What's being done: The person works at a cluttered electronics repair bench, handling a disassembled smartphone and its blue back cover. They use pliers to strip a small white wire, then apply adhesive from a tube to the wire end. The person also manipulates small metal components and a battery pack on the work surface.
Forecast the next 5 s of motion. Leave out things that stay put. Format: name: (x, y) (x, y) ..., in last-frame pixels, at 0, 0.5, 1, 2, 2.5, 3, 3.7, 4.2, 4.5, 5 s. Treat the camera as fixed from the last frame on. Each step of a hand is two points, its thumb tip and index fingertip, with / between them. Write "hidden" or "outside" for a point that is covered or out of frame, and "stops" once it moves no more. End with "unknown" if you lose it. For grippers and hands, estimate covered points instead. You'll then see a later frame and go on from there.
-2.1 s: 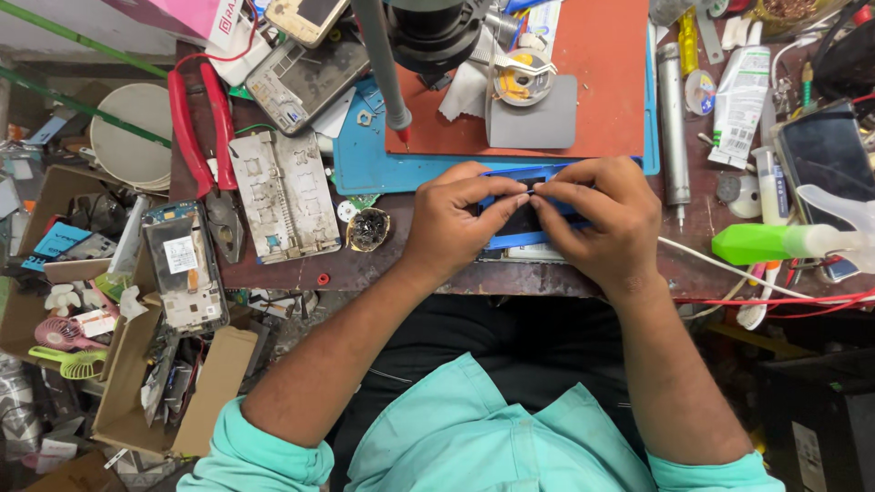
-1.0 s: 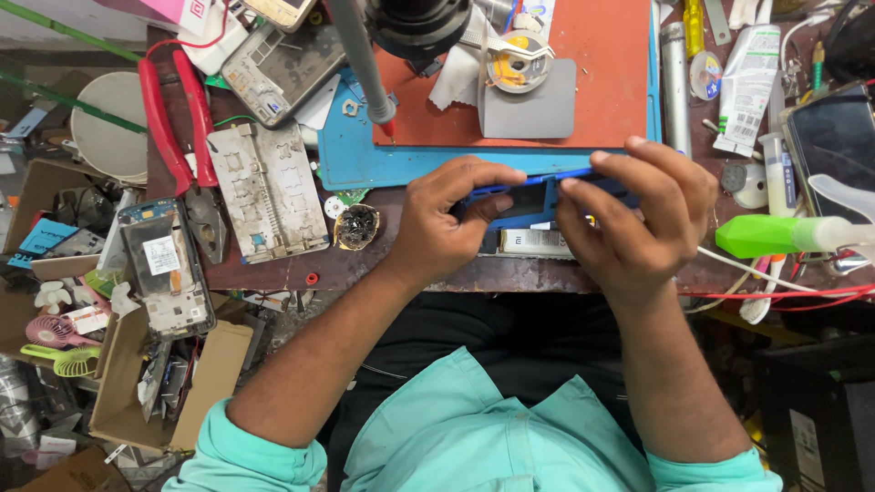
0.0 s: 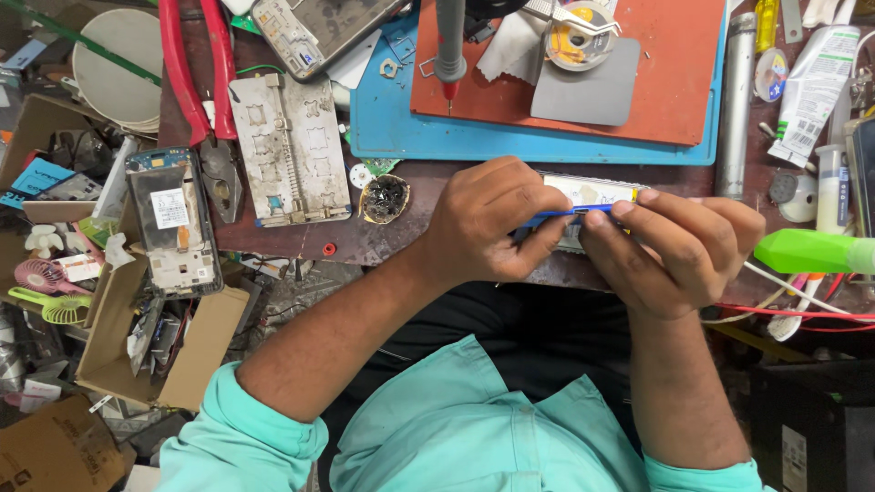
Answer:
blue phone back cover: (581, 216) (590, 219) (578, 190) (572, 189) (576, 185) (565, 169) (553, 171) (552, 154) (553, 157) (557, 164)
small white wire piece: hidden hidden hidden hidden (585, 156) (570, 147) (549, 134) stops
left hand: (565, 216)/(559, 204) (565, 214)/(558, 203) (544, 165)/(538, 152) (552, 186)/(523, 166) (545, 184)/(532, 173) (521, 142)/(526, 120) (535, 147)/(528, 122) (537, 145)/(524, 134) stops
right hand: (583, 220)/(586, 221) (600, 204)/(604, 219) (678, 70)/(682, 53) (612, 183)/(620, 158) (604, 165)/(602, 148) (596, 125)/(585, 110) (577, 124)/(576, 138) (561, 131)/(579, 139) (563, 136)/(576, 138) (570, 120)/(582, 138)

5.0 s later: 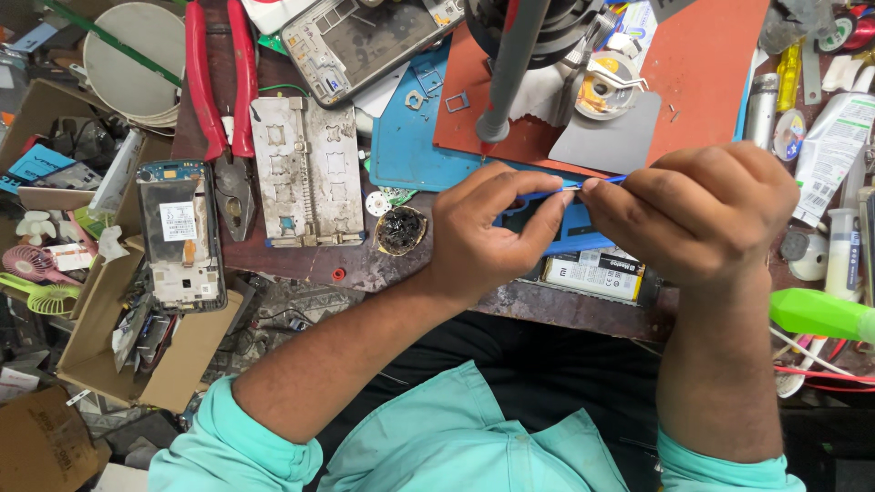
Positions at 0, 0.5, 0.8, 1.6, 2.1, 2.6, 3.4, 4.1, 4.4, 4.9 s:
left hand: (561, 196)/(552, 183) (557, 189)/(546, 168) (561, 192)/(548, 179) (539, 194)/(546, 174) (550, 199)/(549, 175) (553, 212)/(554, 203) (555, 212)/(555, 201) (547, 203)/(545, 187) (546, 195)/(543, 179) (548, 192)/(544, 177)
right hand: (598, 174)/(609, 194) (590, 168)/(597, 180) (580, 176)/(594, 180) (582, 176)/(605, 181) (584, 179)/(605, 183) (591, 191)/(605, 194) (590, 192)/(605, 192) (596, 176)/(602, 178) (591, 173)/(596, 174) (590, 179)/(594, 176)

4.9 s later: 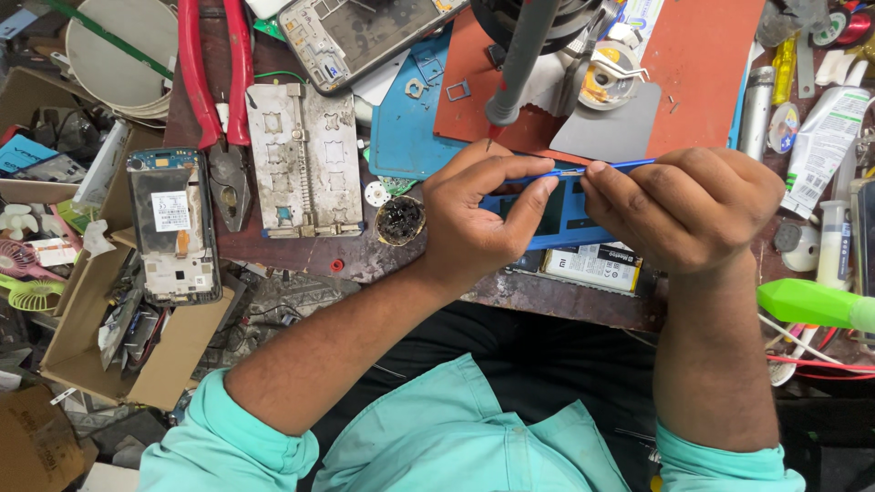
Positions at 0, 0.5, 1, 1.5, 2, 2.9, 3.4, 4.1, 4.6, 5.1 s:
blue phone back cover: (571, 206) (597, 225) (701, 148) (693, 142) (706, 177) (716, 168) stops
blue-handled cutting pliers: hidden outside outside outside outside (815, 12) outside (763, 391) (787, 401) (718, 374)
small white wire piece: (571, 172) (632, 131) (692, 91) (752, 50) (693, 86) (606, 179) (658, 251) (783, 419) (810, 453) (718, 347)
left hand: (547, 181)/(544, 165) (558, 182)/(557, 166) (670, 112)/(667, 96) (670, 105)/(632, 98) (689, 141)/(685, 94) (598, 192)/(592, 180) (640, 231)/(637, 208) (714, 417)/(740, 415) (739, 449)/(765, 441) (683, 396)/(697, 362)
right hand: (590, 167)/(595, 163) (758, 128)/(759, 144) outside (763, 67)/(769, 64) (706, 96)/(713, 98) outside outside/(874, 97) (715, 373)/(737, 302) (719, 382)/(724, 329) (686, 384)/(683, 324)

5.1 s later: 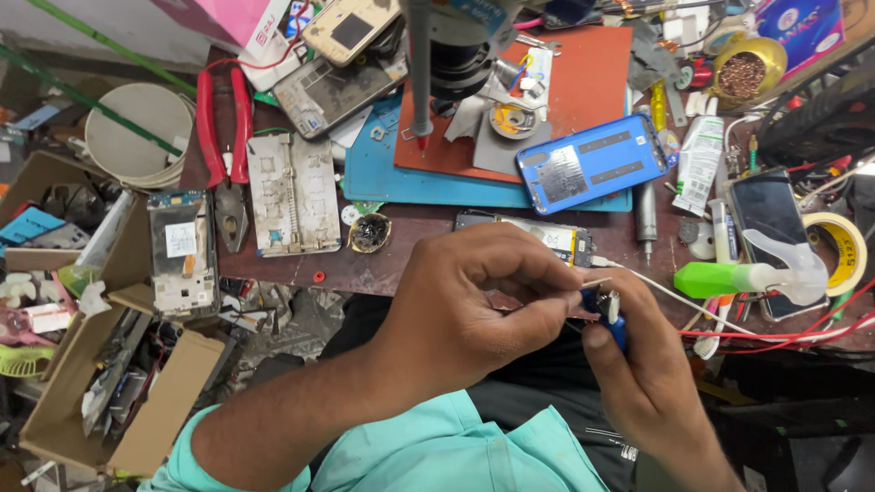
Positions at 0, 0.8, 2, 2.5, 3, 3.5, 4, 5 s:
blue-handled cutting pliers: (608, 312) (615, 307) (598, 307) (594, 306) (589, 301) (531, 291) (545, 245) (594, 68)
small white wire piece: (596, 283) (600, 281) (587, 278) (582, 276) (575, 268) hidden hidden hidden
left hand: (560, 306)/(570, 283) (567, 312)/(574, 264) (559, 287)/(571, 278) (555, 287)/(566, 278) (551, 279)/(556, 268) (530, 264)/(527, 257) (529, 251)/(526, 238) (507, 239)/(525, 223)
right hand: (591, 327)/(585, 283) (593, 316)/(588, 276) (573, 312)/(572, 269) (569, 312)/(568, 266) (564, 304)/(564, 263) (521, 294)/(526, 268) (539, 254)/(542, 216) (541, 232)/(506, 230)

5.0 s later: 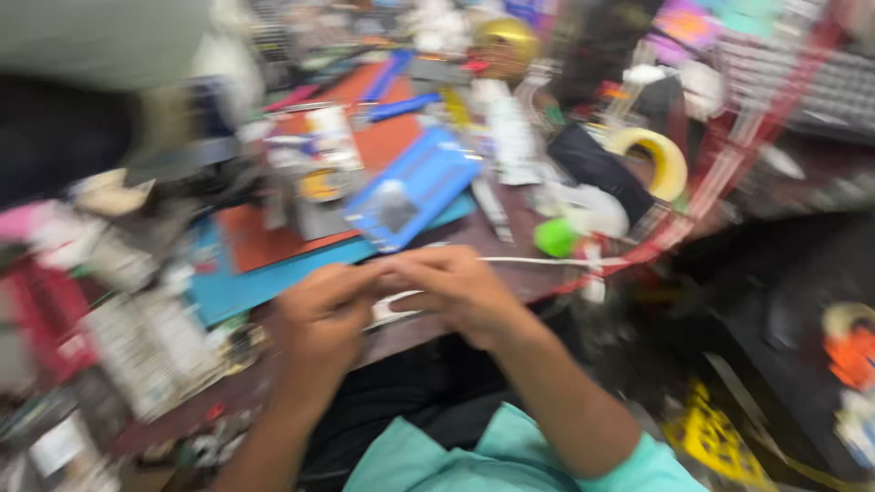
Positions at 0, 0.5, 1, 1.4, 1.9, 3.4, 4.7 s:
blue phone back cover: (413, 189) (413, 189) (413, 189) (413, 189) (417, 189) (458, 329) (473, 353)
small white wire piece: hidden hidden (385, 259) (404, 270) (429, 234) (432, 295) (467, 342)
left hand: (372, 286)/(379, 264) (379, 274)/(382, 248) (374, 265)/(359, 257) (395, 282)/(380, 272) (390, 238)/(378, 234) (391, 312)/(386, 303) (436, 368)/(419, 353)
right hand: (401, 263)/(378, 272) (407, 187)/(419, 181) (402, 259)/(396, 253) (417, 275)/(416, 275) (439, 239)/(436, 237) (448, 304)/(448, 290) (468, 355)/(476, 360)

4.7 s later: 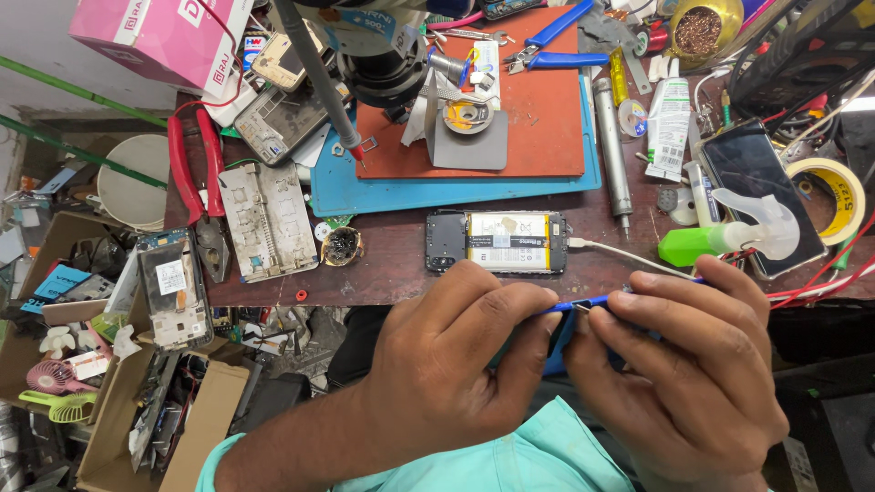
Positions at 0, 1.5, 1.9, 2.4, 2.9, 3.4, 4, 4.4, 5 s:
blue phone back cover: (588, 321) (582, 333) (583, 337) (571, 343) (579, 344) (578, 341) (576, 337) (564, 297) (550, 164)
small white wire piece: (582, 309) (582, 324) hidden hidden hidden hidden hidden (574, 309) (595, 191)
left hand: (549, 321)/(542, 299) (558, 337)/(546, 314) (551, 345)/(544, 325) (531, 367)/(558, 350) (536, 374)/(562, 365) (526, 369)/(557, 361) (525, 368)/(553, 357) (534, 283)/(514, 266) (524, 140)/(502, 139)
right hand: (576, 323)/(590, 329) (574, 330)/(601, 313) (566, 339)/(596, 329) (581, 372)/(622, 372) (593, 366)/(626, 381) (588, 367)/(624, 378) (595, 366)/(615, 370) (570, 308)/(598, 303) (601, 199)/(600, 190)

